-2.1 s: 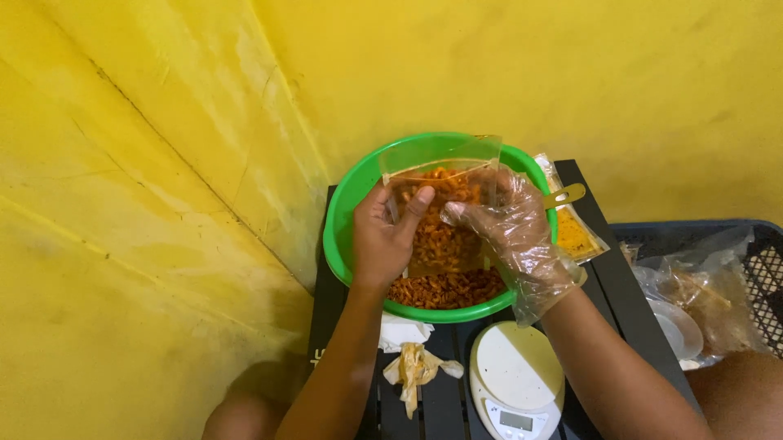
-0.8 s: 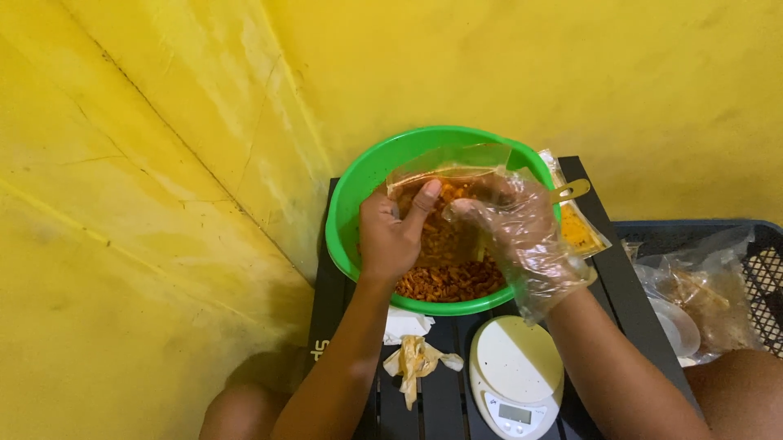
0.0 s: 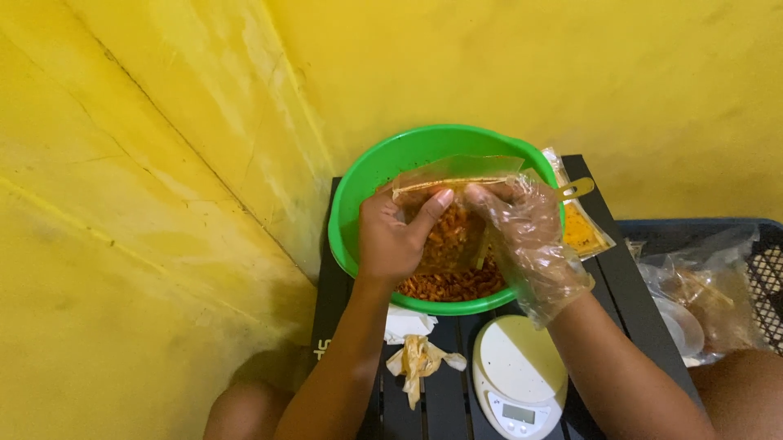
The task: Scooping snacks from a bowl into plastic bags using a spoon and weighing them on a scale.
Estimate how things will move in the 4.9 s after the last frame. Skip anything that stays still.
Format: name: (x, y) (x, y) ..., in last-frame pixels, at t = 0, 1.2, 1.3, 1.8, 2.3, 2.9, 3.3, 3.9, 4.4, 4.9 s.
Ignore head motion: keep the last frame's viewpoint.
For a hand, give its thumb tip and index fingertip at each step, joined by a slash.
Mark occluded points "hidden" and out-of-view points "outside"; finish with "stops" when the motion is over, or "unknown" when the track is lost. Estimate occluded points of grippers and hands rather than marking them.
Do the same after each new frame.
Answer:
clear zip bag of snacks: (453, 218) (442, 212) (450, 204) (443, 185) (434, 182) (341, 177) (373, 195) (385, 198) (404, 208) (417, 207)
gold slotted spoon: (559, 193) (559, 193) (559, 193) (559, 193) (559, 193) (513, 210) (497, 202) (500, 197) (560, 162) (518, 206)
left hand: (448, 192)/(447, 183) (434, 184)/(419, 158) (443, 187)/(401, 144) (488, 247)/(417, 140) (438, 200)/(406, 136) (372, 200)/(333, 134) (390, 225)/(377, 155) (401, 238)/(379, 162) (418, 246)/(397, 179) (427, 236)/(413, 178)
right hand: (457, 192)/(464, 176) (492, 177)/(501, 166) (492, 177)/(502, 167) (456, 223)/(463, 210) (476, 196)/(484, 181) (519, 194)/(540, 185) (480, 188)/(491, 197) (496, 164)/(502, 186) (579, 144)/(571, 156) (515, 212)/(501, 205)

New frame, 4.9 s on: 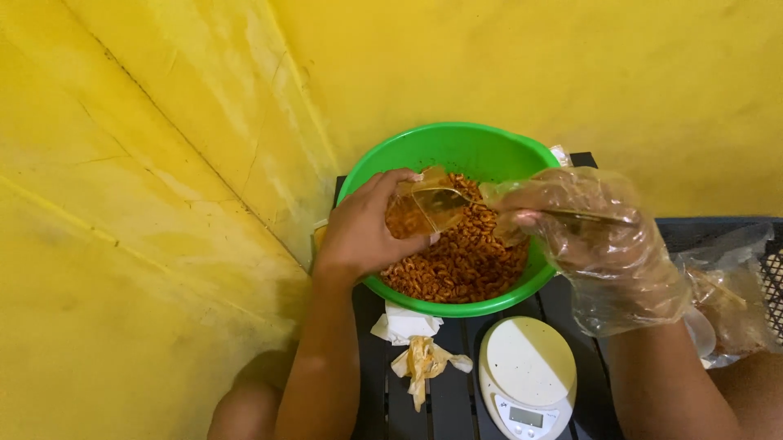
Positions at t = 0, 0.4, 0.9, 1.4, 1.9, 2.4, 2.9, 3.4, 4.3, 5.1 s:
clear zip bag of snacks: (421, 208) (413, 206) (413, 208) (411, 209) (417, 210) (396, 202) (404, 206) (401, 206) (409, 210) (415, 202)
gold slotted spoon: (526, 209) (590, 154) (492, 209) (541, 180) (510, 204) (570, 152) (449, 222) (465, 219) (558, 172) (532, 206)
left hand: (431, 237)/(416, 178) (416, 237)/(406, 178) (415, 246)/(405, 181) (416, 243)/(400, 181) (434, 240)/(415, 180) (410, 230)/(388, 176) (409, 242)/(396, 175) (403, 237)/(385, 165) (416, 245)/(399, 177) (430, 226)/(413, 171)
right hand: (521, 213)/(507, 206) (612, 120)/(592, 155) (467, 195)/(485, 223) (549, 154)/(543, 170) (522, 197)/(503, 210) (587, 125)/(572, 153) (442, 223)/(452, 222) (457, 198)/(459, 218) (588, 137)/(576, 160) (552, 224)/(549, 198)

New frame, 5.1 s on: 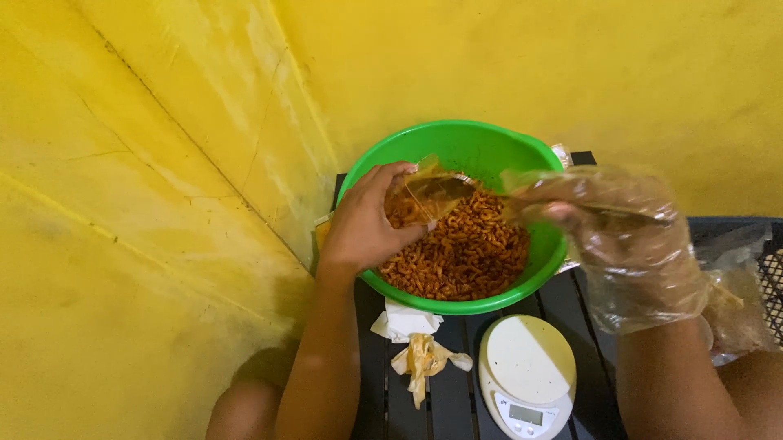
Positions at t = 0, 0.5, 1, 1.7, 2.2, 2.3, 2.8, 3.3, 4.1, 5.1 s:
clear zip bag of snacks: (416, 199) (408, 202) (412, 202) (415, 206) (418, 202) (417, 201) (409, 201) (413, 204) (428, 205) (396, 162)
gold slotted spoon: (538, 200) (536, 193) (484, 213) (566, 164) (509, 204) (514, 205) (572, 151) (476, 215) (529, 177) (530, 207)
left hand: (431, 223)/(414, 169) (429, 236)/(402, 175) (429, 242)/(402, 176) (434, 238)/(406, 181) (445, 227)/(419, 175) (442, 225)/(416, 173) (426, 229)/(399, 177) (421, 242)/(403, 180) (447, 227)/(419, 175) (450, 153)/(373, 119)
right hand: (554, 221)/(551, 194) (537, 163)/(535, 182) (481, 191)/(485, 204) (600, 127)/(584, 152) (527, 207)/(511, 201) (531, 209)/(518, 210) (597, 119)/(585, 147) (467, 187)/(474, 204) (562, 150)/(544, 158) (551, 172)/(581, 157)

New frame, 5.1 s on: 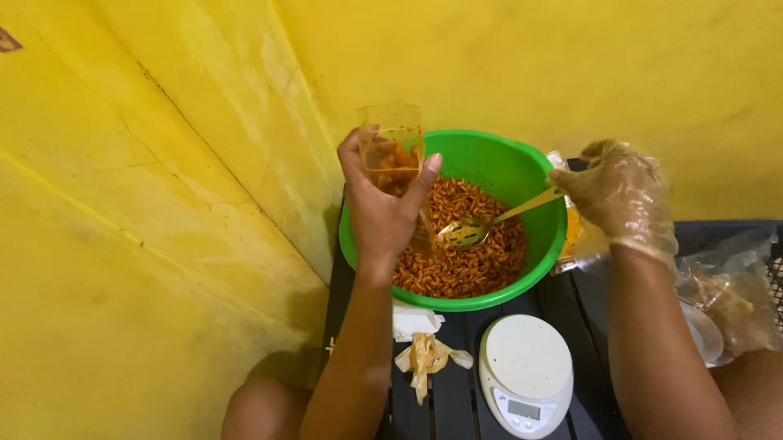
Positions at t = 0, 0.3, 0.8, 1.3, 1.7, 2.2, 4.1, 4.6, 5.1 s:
clear zip bag of snacks: (394, 169) (429, 168) (446, 177) (464, 168) (465, 182) (465, 183) (514, 313) (508, 308) (544, 316)
gold slotted spoon: (520, 209) (518, 225) stops
left hand: (442, 160)/(372, 131) (476, 164)/(393, 148) (466, 186)/(434, 141) (461, 195)/(449, 170) (464, 187)/(451, 175) (431, 173)/(429, 214) (473, 324)/(483, 292) (470, 315)/(486, 294) (500, 321)/(511, 282)
right hand: (543, 177)/(573, 163) (443, 197)/(455, 170) (441, 225)/(450, 170) (454, 207)/(462, 149) (461, 201)/(467, 150) (500, 174)/(500, 160) (594, 426)/(540, 431) (568, 438)/(552, 417) (596, 333)/(596, 321)

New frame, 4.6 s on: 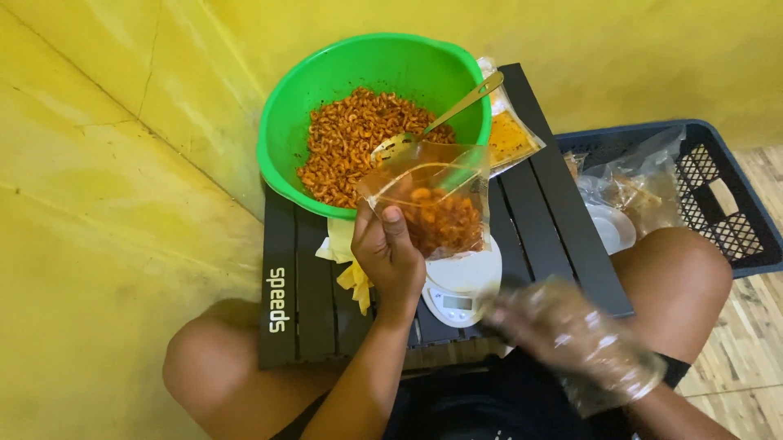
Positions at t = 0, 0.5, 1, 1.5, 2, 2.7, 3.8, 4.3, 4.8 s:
clear zip bag of snacks: (434, 205) (465, 206) (477, 201) (477, 201) (470, 209) (468, 211) (458, 199) stops
left hand: (393, 212)/(414, 196) (419, 210)/(432, 176) (433, 213)/(436, 206) (438, 211)/(435, 200) (432, 228)/(427, 218) (428, 240)/(420, 225) (415, 243)/(406, 229) (374, 246)/(367, 235) (364, 247)/(361, 236)
right hand: (495, 318)/(482, 303) (513, 216)/(514, 205) (518, 210)/(519, 198) (511, 210)/(518, 194) (508, 215)/(510, 204) (501, 216)/(505, 208) (506, 217)/(503, 204) (538, 211)/(532, 202) (545, 204)/(540, 197)

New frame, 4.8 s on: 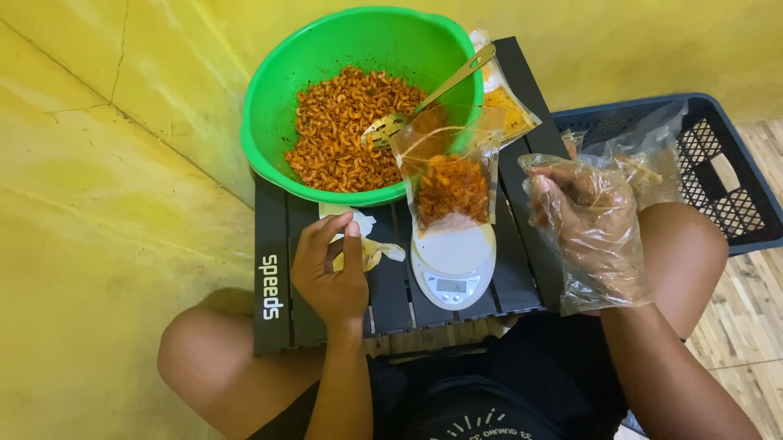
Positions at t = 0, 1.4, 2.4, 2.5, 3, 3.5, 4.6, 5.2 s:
clear zip bag of snacks: (450, 176) (450, 172) (450, 173) (451, 172) (461, 206) (328, 174) (290, 103) (297, 65)
gold slotted spoon: (432, 98) (432, 98) (432, 98) (432, 98) (432, 98) (432, 98) (375, 86) (404, 58)
left hand: (353, 227)/(350, 216) (396, 171)/(393, 157) (402, 176)/(399, 163) (403, 175)/(402, 162) (493, 259)/(424, 152) (363, 204)/(317, 130) (322, 139)/(255, 45) (331, 103)/(283, 5)
right hand: (539, 178)/(534, 171) (506, 144)/(505, 126) (495, 159)/(497, 144) (493, 166)/(497, 147) (464, 228)/(469, 222) (495, 76)/(505, 75) (358, 99)/(357, 108) (395, 39)/(410, 59)

